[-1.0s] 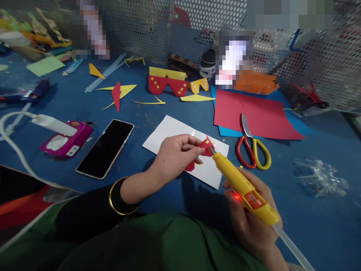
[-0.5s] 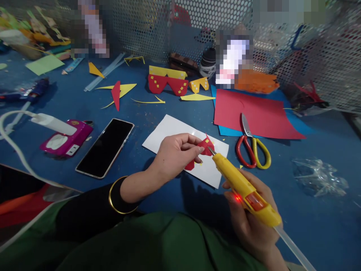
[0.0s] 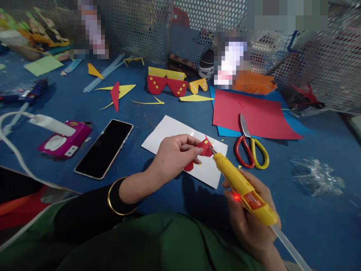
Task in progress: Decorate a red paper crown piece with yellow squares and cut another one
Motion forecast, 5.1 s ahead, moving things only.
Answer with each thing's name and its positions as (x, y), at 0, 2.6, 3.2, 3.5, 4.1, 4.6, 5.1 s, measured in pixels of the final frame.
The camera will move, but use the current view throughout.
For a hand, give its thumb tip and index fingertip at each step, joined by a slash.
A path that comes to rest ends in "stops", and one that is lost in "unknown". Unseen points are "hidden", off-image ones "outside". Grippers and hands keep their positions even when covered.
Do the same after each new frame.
yellow hot glue gun: (246, 192) (332, 174) stops
red paper crown piece: (203, 149) (199, 145) (197, 141) (198, 142) (198, 143) (203, 149) (205, 152)
left hand: (204, 149)/(204, 149) (203, 142)/(200, 141) (201, 139)/(199, 138) (199, 140)/(200, 140) (200, 141)/(201, 140) (206, 149)/(204, 148) (206, 152)/(201, 144)
right hand: (225, 190)/(234, 173) (277, 173)/(276, 171) (200, 159)/(199, 160) (198, 158)/(198, 162) (204, 156)/(203, 161) (214, 153)/(215, 160) (215, 153)/(215, 160)

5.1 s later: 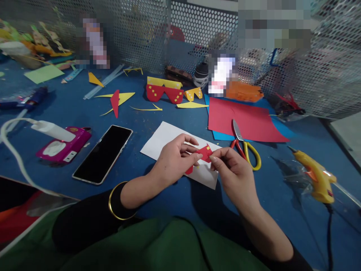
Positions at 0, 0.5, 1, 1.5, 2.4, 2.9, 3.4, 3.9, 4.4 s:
left hand: (203, 154)/(198, 147) (206, 160)/(206, 161) (206, 160)/(207, 163) (205, 162)/(205, 164) (204, 160)/(207, 163) (205, 161)/(207, 164) (206, 162)/(207, 165) (201, 161)/(206, 163) (205, 157)/(202, 151)

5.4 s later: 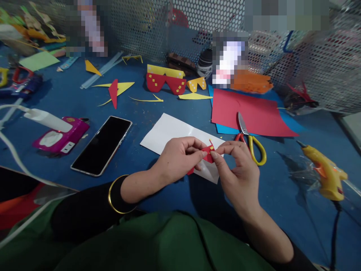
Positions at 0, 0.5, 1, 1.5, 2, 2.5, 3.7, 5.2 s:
red paper crown piece: (205, 154) (206, 154) (206, 153) (205, 156) (205, 156) (206, 156) (205, 152) (201, 145)
small yellow paper square: (212, 149) (212, 149) (210, 152) (208, 154) (208, 154) (208, 154) (211, 150) (209, 140)
left hand: (209, 152)/(209, 153) (209, 153)/(210, 154) (209, 152)/(208, 152) (211, 154)/(207, 156) (211, 155)/(207, 156) (212, 153)/(208, 155) (214, 147)/(208, 158) (205, 144)/(204, 151)
right hand: (214, 151)/(215, 154) (214, 151)/(217, 153) (215, 152)/(220, 144) (213, 155)/(218, 146) (212, 156)/(218, 146) (213, 154)/(218, 146) (214, 153)/(220, 142) unknown

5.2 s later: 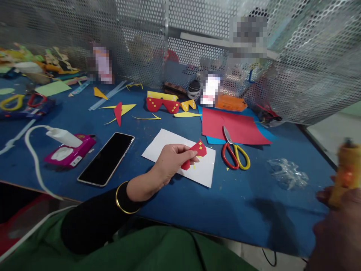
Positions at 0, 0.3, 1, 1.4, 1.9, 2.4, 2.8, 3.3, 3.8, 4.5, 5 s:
yellow hot glue gun: hidden (341, 187) (249, 157) (237, 170) (230, 171) (229, 171) (228, 171) (228, 171) (228, 171) stops

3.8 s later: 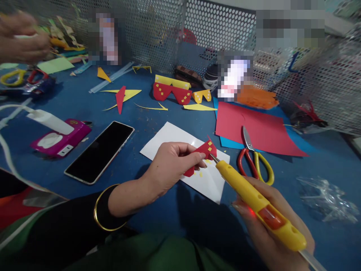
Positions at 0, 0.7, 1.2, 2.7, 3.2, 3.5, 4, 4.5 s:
yellow hot glue gun: (258, 204) (258, 205) (261, 204) (264, 203) (264, 204) (262, 205) (270, 206) (293, 214)
right hand: (236, 196)/(238, 182) (236, 195)/(240, 183) (237, 196)/(244, 185) (240, 194)/(246, 184) (239, 194)/(244, 183) (239, 198)/(245, 183) (242, 196)/(250, 182) (256, 205)/(257, 188)

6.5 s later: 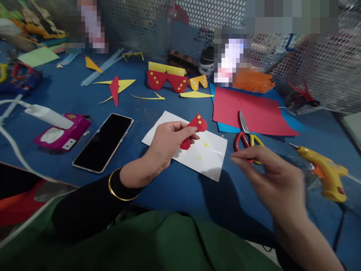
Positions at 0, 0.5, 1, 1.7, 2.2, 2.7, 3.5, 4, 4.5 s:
right hand: (235, 159)/(233, 160) (198, 155)/(195, 157) (197, 155)/(195, 158) (198, 155)/(196, 158) (200, 152)/(197, 156) (197, 156)/(194, 159) (200, 153)/(198, 159) (224, 147)/(220, 149) (200, 158)/(196, 161)

